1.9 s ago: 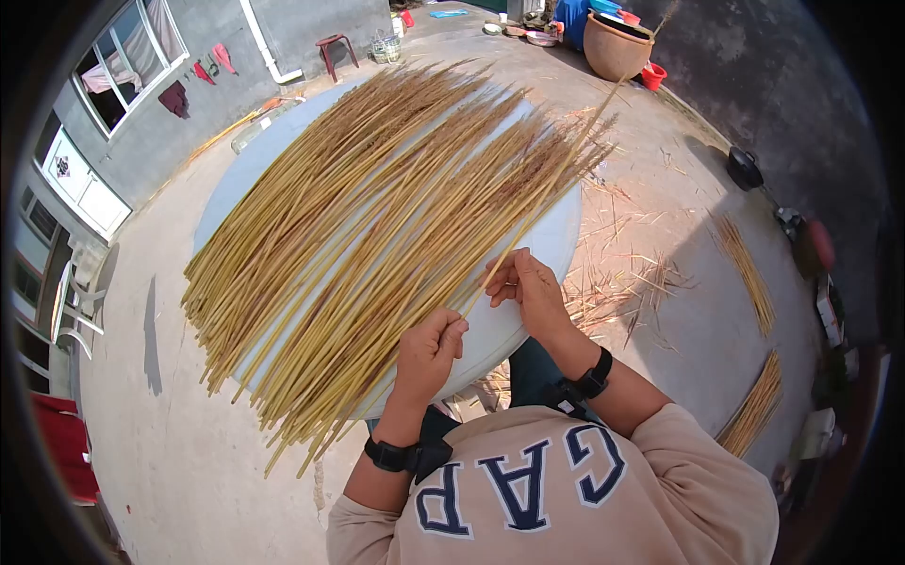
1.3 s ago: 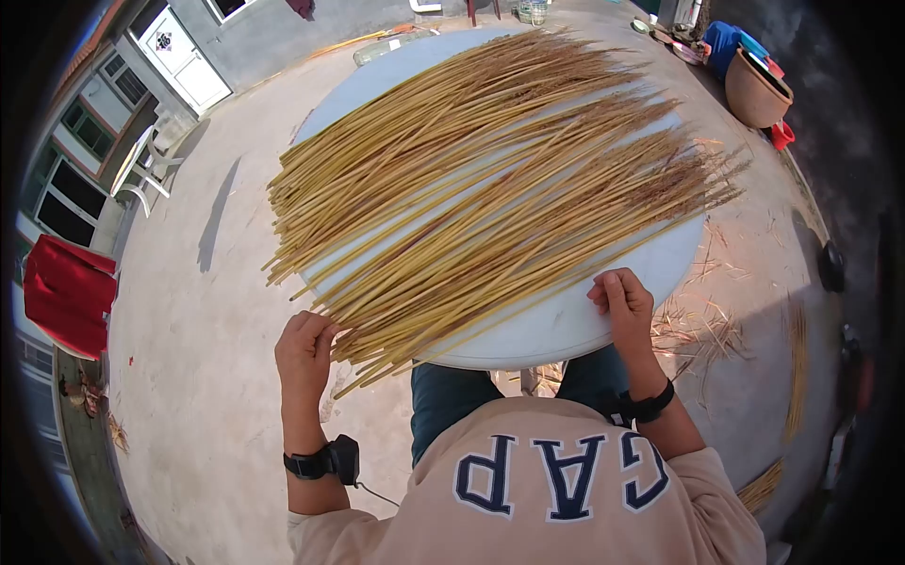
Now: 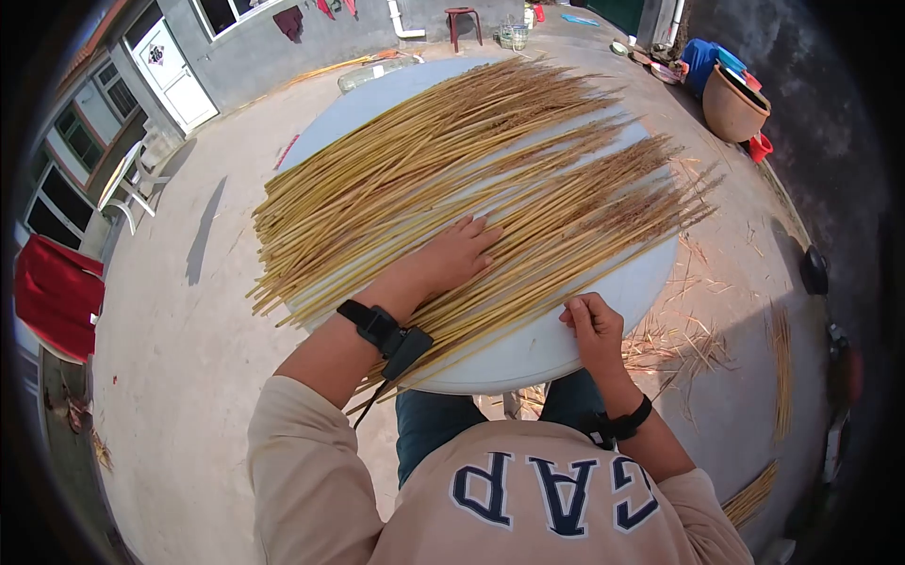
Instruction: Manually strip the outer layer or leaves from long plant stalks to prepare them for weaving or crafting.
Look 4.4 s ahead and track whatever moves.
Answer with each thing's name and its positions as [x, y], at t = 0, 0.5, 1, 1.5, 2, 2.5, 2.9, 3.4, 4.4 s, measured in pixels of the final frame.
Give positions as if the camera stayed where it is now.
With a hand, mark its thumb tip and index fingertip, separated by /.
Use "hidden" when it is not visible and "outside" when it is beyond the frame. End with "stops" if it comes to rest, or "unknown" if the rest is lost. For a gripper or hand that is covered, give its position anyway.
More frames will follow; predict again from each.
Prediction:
left hand: [489, 267]/[494, 226] [267, 241]/[273, 214] [265, 332]/[270, 327] [271, 312]/[272, 302] [294, 320]/[296, 301] [288, 345]/[288, 334] [292, 347]/[289, 337] [292, 347]/[287, 340] [328, 296]/[333, 266]

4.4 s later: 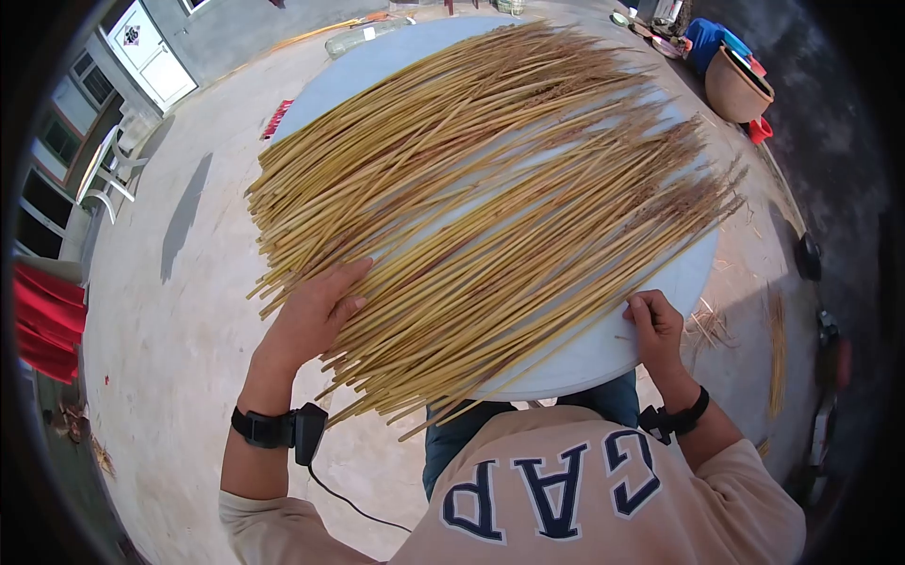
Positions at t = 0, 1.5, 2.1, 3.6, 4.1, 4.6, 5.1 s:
long yellow plant stalk: hidden hidden [537, 159] [572, 186] [696, 201] [696, 213] [702, 217]
left hand: [366, 303]/[369, 262] [416, 221]/[411, 217] [435, 222]/[426, 212] [614, 275]/[606, 265] [615, 337]/[611, 330] [606, 343]/[602, 341] [610, 343]/[604, 343]
right hand: [635, 302]/[631, 305] [639, 307]/[636, 307] [641, 308]/[640, 310] [601, 379]/[599, 357] [644, 296]/[628, 283] [635, 307]/[619, 305] [636, 308]/[620, 307]

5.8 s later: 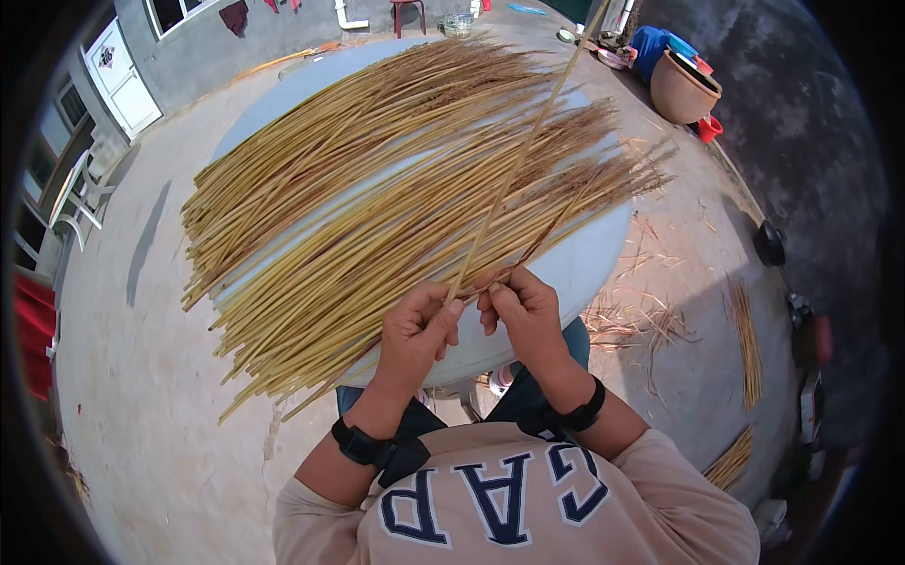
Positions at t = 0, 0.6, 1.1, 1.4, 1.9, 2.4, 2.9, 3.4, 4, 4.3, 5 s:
long yellow plant stalk: [519, 161] [357, 193] [464, 180] [506, 179] [469, 183] [479, 197] [549, 201] [588, 173] [612, 165] [529, 168] [416, 165]
reddish-brown leaf sheath strip: [542, 237] [569, 274] hidden hidden hidden hidden hidden hidden hidden hidden hidden
thin dry leaf sheath strip: hidden hidden hidden hidden [518, 243] [691, 215] hidden hidden hidden hidden hidden
left hand: [456, 306]/[456, 300] [412, 284]/[427, 296] [443, 300]/[458, 311] [461, 314]/[470, 327] [466, 314]/[474, 322] [446, 305]/[470, 310] [462, 312]/[478, 309] [466, 320]/[471, 320] [464, 314]/[470, 313] [459, 308]/[468, 284] [437, 292]/[451, 303]
right hand: [493, 285]/[476, 284] [546, 285]/[532, 281] [612, 238]/[590, 229] [471, 297]/[467, 288] [477, 293]/[474, 294] [706, 235]/[688, 217] [495, 269]/[497, 283] [519, 263]/[505, 263] [514, 266]/[502, 277] [511, 272]/[499, 280] [650, 230]/[633, 224]

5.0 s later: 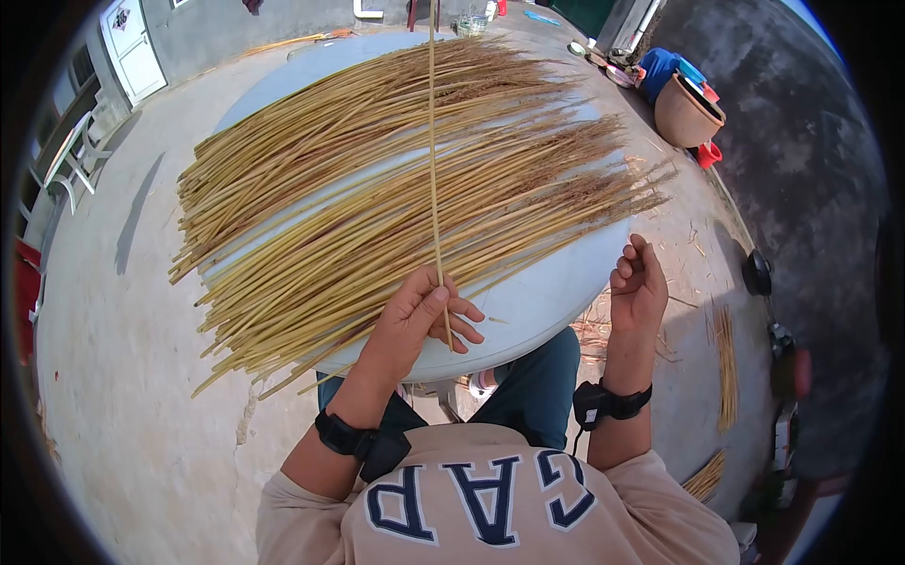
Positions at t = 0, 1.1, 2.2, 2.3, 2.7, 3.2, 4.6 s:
long yellow plant stalk: [433, 155] [387, 216] hidden hidden hidden hidden hidden
long yellow plant stalk: hidden hidden [318, 167] [326, 163] [329, 156] [293, 85] [617, 196]
left hand: [440, 285]/[452, 298] [224, 323]/[226, 313] [201, 262]/[200, 259] [206, 264]/[204, 261] [198, 263]/[197, 255] [144, 275]/[151, 267] [469, 320]/[468, 321]
right hand: [651, 246]/[635, 239] [492, 322]/[494, 316] [488, 292]/[487, 291] [490, 291]/[489, 291] [489, 292]/[490, 291] [489, 295]/[491, 291] [490, 314]/[478, 300]

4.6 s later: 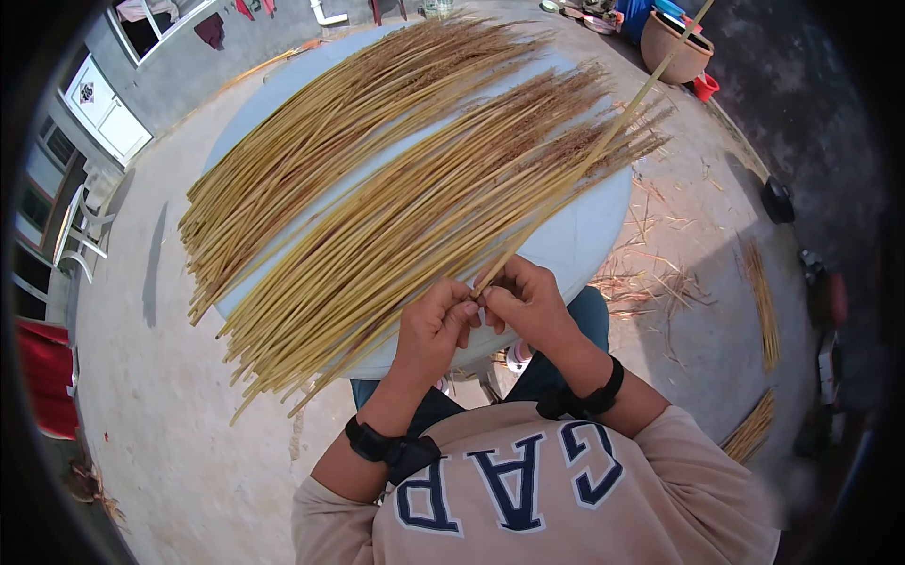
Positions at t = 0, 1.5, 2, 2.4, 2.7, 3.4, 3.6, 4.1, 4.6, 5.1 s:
long yellow plant stalk: [601, 144] [501, 139] [605, 139] [598, 147] [642, 152] [617, 149] [597, 150] [608, 126] [605, 135] [601, 143]
left hand: [471, 303]/[471, 304] [454, 292]/[464, 304] [469, 304]/[477, 314] [479, 309]/[484, 305] [477, 311]/[482, 314] [472, 321]/[475, 314] [475, 323]/[478, 316] [484, 354]/[483, 339] [421, 353]/[431, 342] [492, 366]/[500, 338]
right hand: [491, 293]/[478, 282] [627, 215]/[598, 212] [483, 296]/[473, 282] [489, 283]/[477, 282] [500, 281]/[484, 278] [505, 270]/[487, 288] [510, 262]/[490, 286] [549, 231]/[526, 258] [533, 235]/[508, 256] [551, 234]/[529, 255]

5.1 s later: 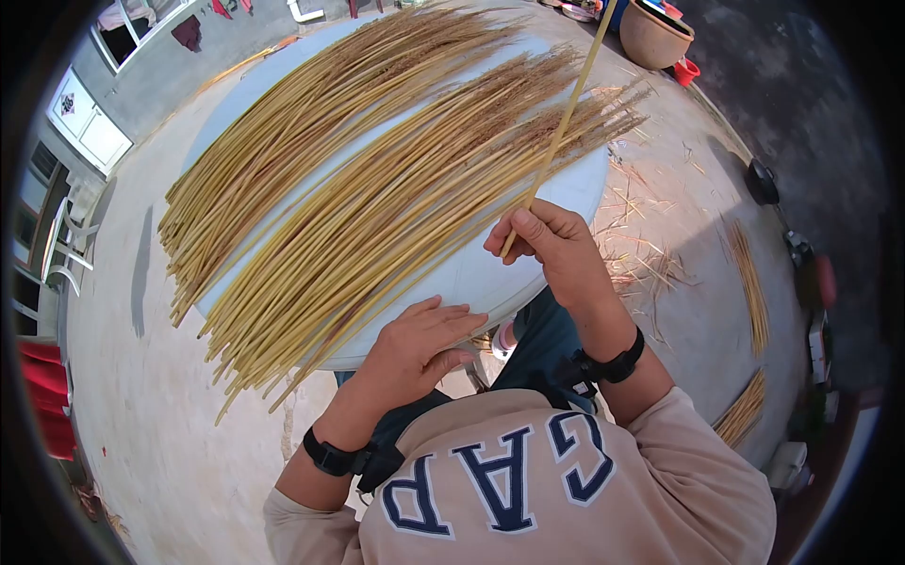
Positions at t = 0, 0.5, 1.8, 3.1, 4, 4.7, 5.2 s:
long yellow plant stalk: [567, 116] [502, 124] hidden hidden hidden hidden hidden
long yellow plant stalk: hidden hidden [251, 169] [288, 120] [611, 80] [575, 75] [518, 131]
reddish-brown leaf sheath strip: hidden hidden hidden hidden hidden [520, 181] [530, 201]
left hand: [467, 350]/[474, 320] [422, 307]/[425, 315] [182, 305]/[179, 295] [135, 289]/[137, 293] [493, 237]/[489, 227] [477, 236]/[470, 243] [469, 221]/[476, 238]
right hand: [519, 210]/[498, 234] [434, 261]/[421, 264] [476, 222]/[468, 229] [470, 232]/[464, 240] [504, 222]/[501, 221] [509, 207]/[497, 203] [517, 213]/[503, 205]

